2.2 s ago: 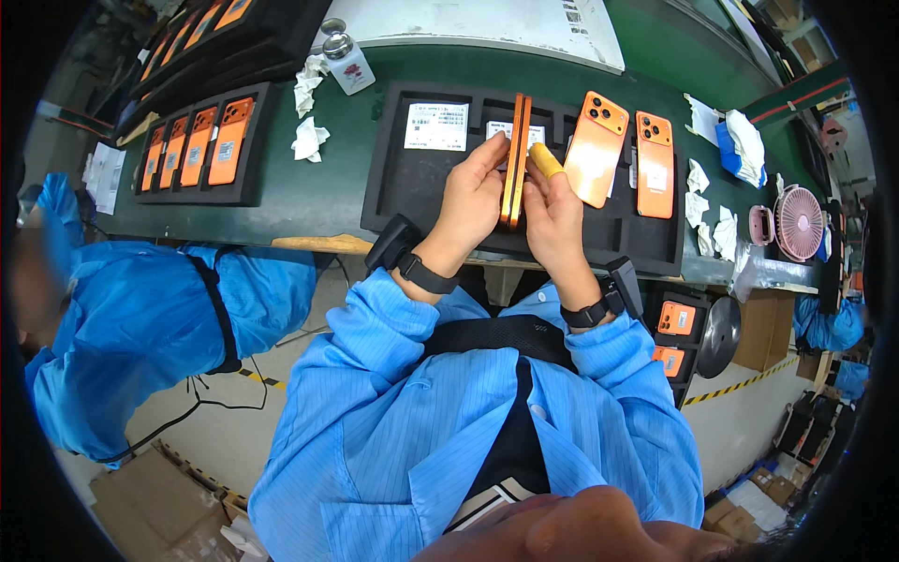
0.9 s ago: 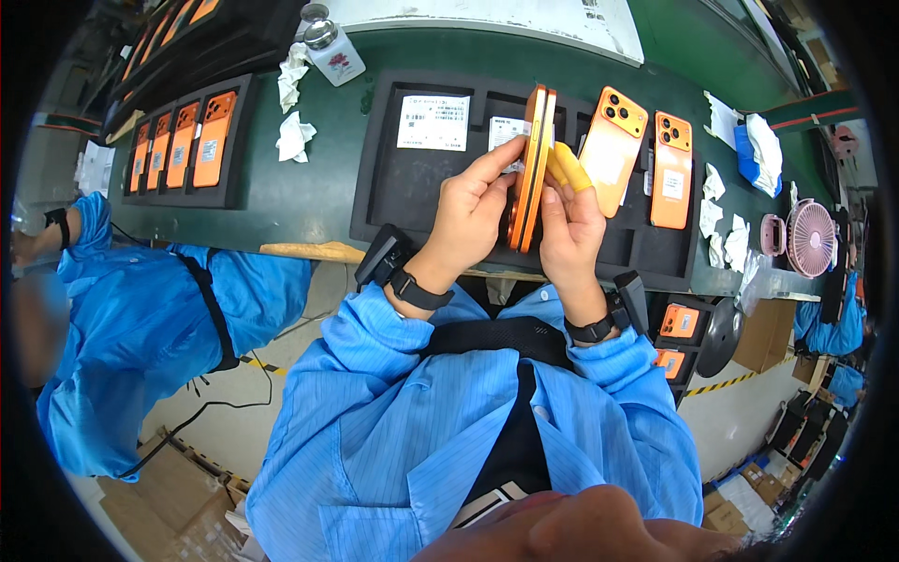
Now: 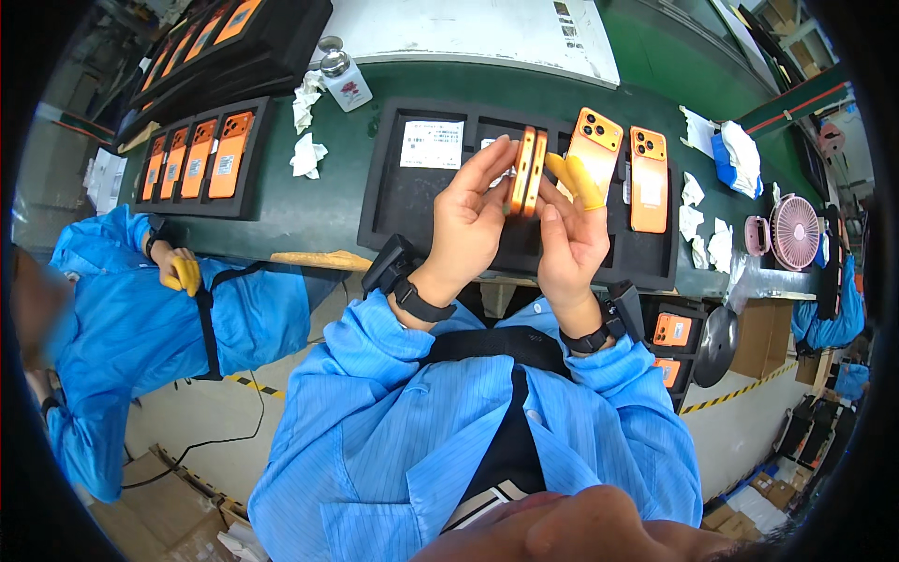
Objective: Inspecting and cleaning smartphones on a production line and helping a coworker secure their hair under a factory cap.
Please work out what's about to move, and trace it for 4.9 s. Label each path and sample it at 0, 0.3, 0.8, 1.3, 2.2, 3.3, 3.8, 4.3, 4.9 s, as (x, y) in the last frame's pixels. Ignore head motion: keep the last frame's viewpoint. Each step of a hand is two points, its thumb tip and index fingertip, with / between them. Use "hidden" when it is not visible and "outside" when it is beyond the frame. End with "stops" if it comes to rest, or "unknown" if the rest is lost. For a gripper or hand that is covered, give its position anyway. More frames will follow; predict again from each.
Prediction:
orange smartphone: (521, 171) (525, 189) (522, 147) (523, 151) (496, 196) (508, 173) (494, 126) (442, 119) (440, 126)
orange smartphone: (535, 173) (542, 196) (538, 150) (539, 153) (508, 196) (520, 176) (539, 165) (526, 140) (512, 152)
left hand: (501, 202)/(505, 143) (504, 194)/(507, 135) (510, 152)/(503, 105) (512, 154)/(507, 109) (496, 195)/(502, 166) (521, 210)/(496, 147) (518, 166)/(484, 110) (475, 154)/(443, 107) (477, 150)/(447, 115)
right hand: (553, 211)/(575, 164) (551, 204)/(572, 158) (540, 161)/(548, 124) (543, 162)/(548, 124) (519, 223)/(522, 187) (518, 187)/(524, 155) (548, 159)/(557, 124) (545, 143)/(558, 122) (504, 292)/(494, 279)

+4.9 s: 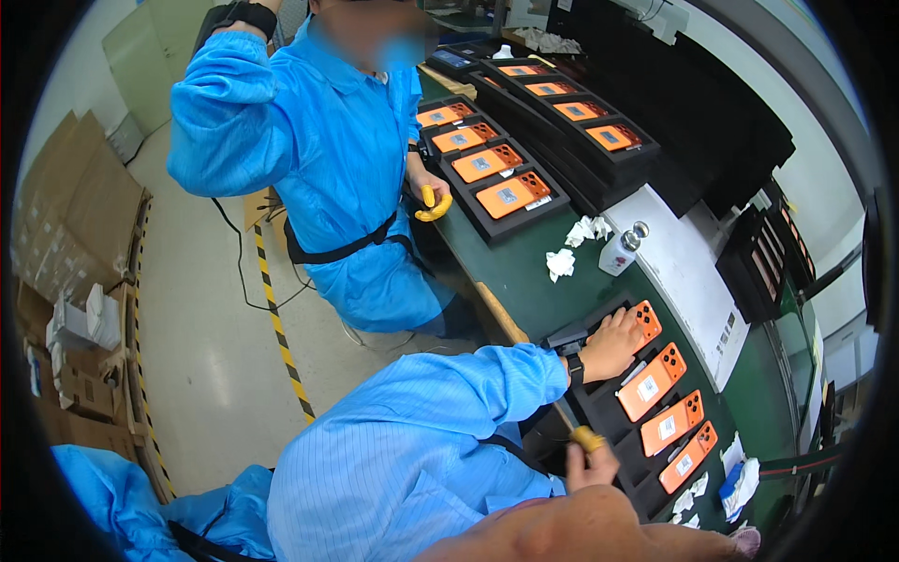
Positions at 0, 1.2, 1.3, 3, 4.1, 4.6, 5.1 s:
left hand: (631, 362)/(640, 328) (608, 364)/(635, 331) (610, 364)/(636, 331) (636, 340)/(642, 323) (633, 338)/(643, 321) (626, 333)/(638, 317) (621, 333)/(633, 319)
right hand: (577, 450)/(581, 438) (488, 455)/(490, 452) (489, 454)/(491, 450) (659, 461)/(667, 451) (643, 475)/(652, 467) (641, 475)/(646, 469) (638, 478)/(641, 476)

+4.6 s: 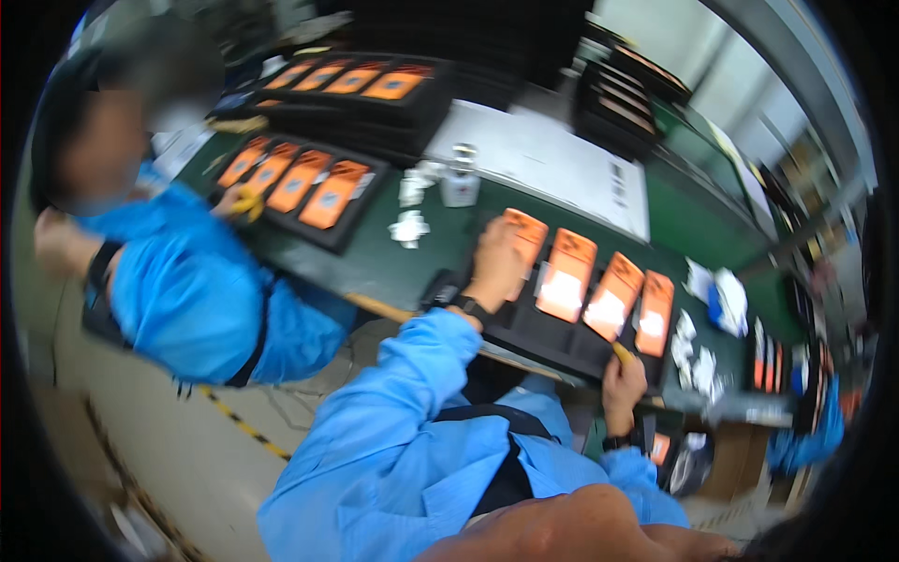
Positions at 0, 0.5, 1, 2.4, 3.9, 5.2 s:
left hand: (514, 252)/(517, 231) (510, 255)/(513, 236) (504, 252)/(508, 234) (688, 419)/(675, 407) (216, 351)/(205, 340) (189, 192)/(187, 163)
right hand: (618, 360)/(619, 352) (617, 365)/(618, 361) (613, 366)/(615, 359) (622, 366)/(622, 360) (568, 335)/(565, 327) (308, 148)/(308, 128)

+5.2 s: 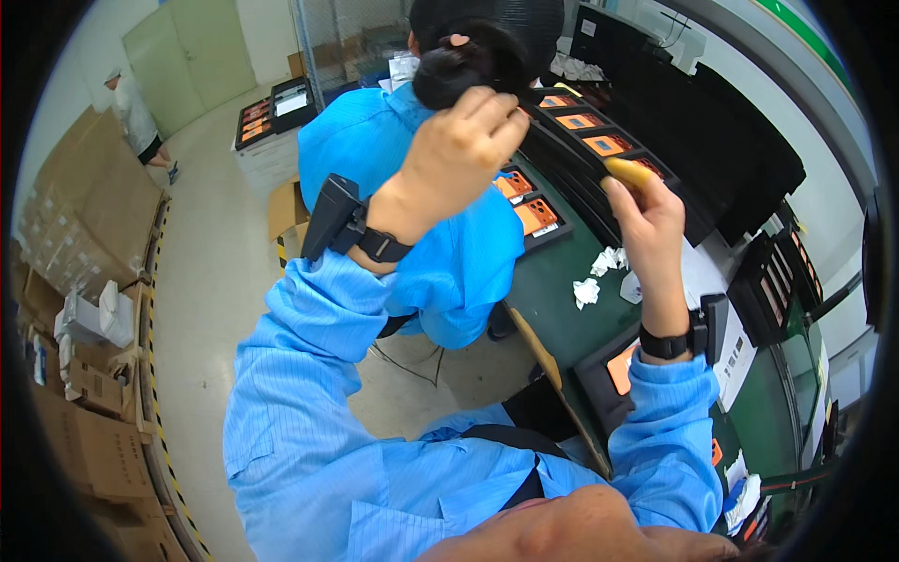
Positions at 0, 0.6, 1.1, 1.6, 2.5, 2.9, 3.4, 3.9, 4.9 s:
left hand: (504, 143)/(523, 124) (378, 61)/(408, 38) (409, 53)/(410, 29) (412, 45)/(413, 26) (388, 40)/(387, 16) (363, 19)/outside (345, 26)/outside (364, 39)/(366, 25) (364, 63)/(357, 37)
right hand: (608, 189)/(610, 174) (439, 77)/(455, 74) (444, 46)/(451, 59) (468, 41)/(474, 54) (448, 30)/(452, 43) (442, 26)/(452, 39) (443, 20)/(454, 37) (442, 27)/(452, 43) (448, 49)/(449, 47)

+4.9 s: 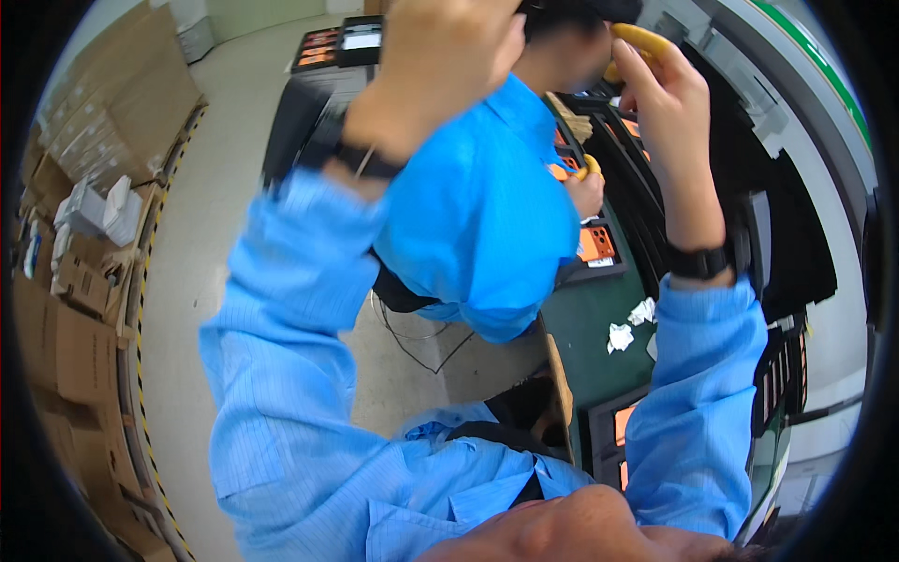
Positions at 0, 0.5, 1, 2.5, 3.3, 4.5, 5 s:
left hand: (524, 33)/outside (575, 393)/(599, 366) (584, 397)/(608, 368) (463, 240)/(474, 221) (501, 81)/(513, 45) (594, 15)/(608, 4) (585, 30)/(596, 27)
right hand: (617, 60)/(610, 55) (565, 429)/(551, 403) (598, 386)/(589, 384) (575, 275)/(577, 243) (581, 117)/(597, 77) (627, 60)/(632, 43) (610, 59)/(616, 44)

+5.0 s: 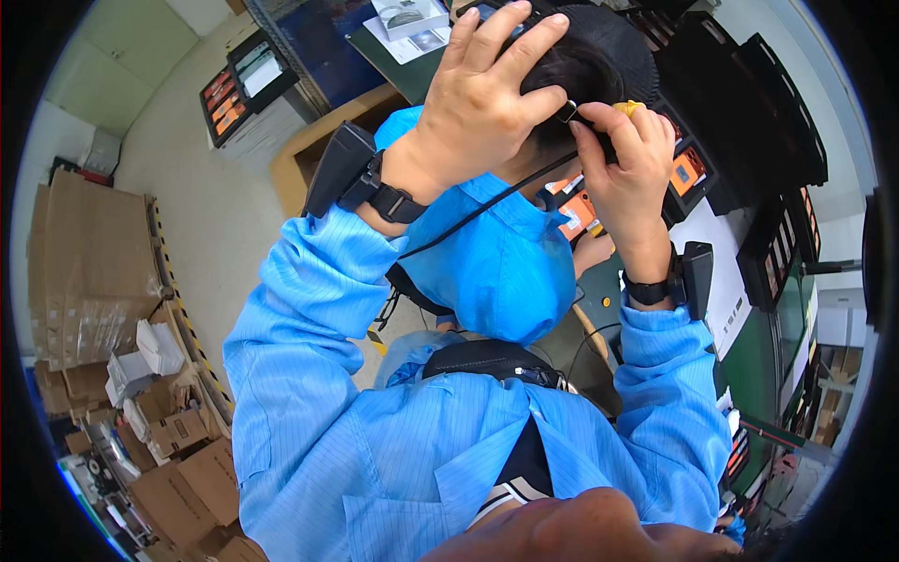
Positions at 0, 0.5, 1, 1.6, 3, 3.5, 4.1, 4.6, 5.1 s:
left hand: (544, 105)/(557, 99) (558, 95)/(542, 83) (532, 97)/(538, 80) (535, 124)/(551, 98) (577, 126)/(575, 107) (543, 104)/(550, 81) (550, 119)/(558, 91) (575, 124)/(583, 103) (573, 123)/(578, 101)
right hand: (579, 132)/(585, 115) (571, 114)/(574, 101) (565, 109)/(566, 105) (571, 105)/(577, 101) (579, 142)/(586, 129) (546, 110)/(562, 107) (556, 129)/(573, 120) (591, 125)/(596, 120) (589, 124)/(595, 112)

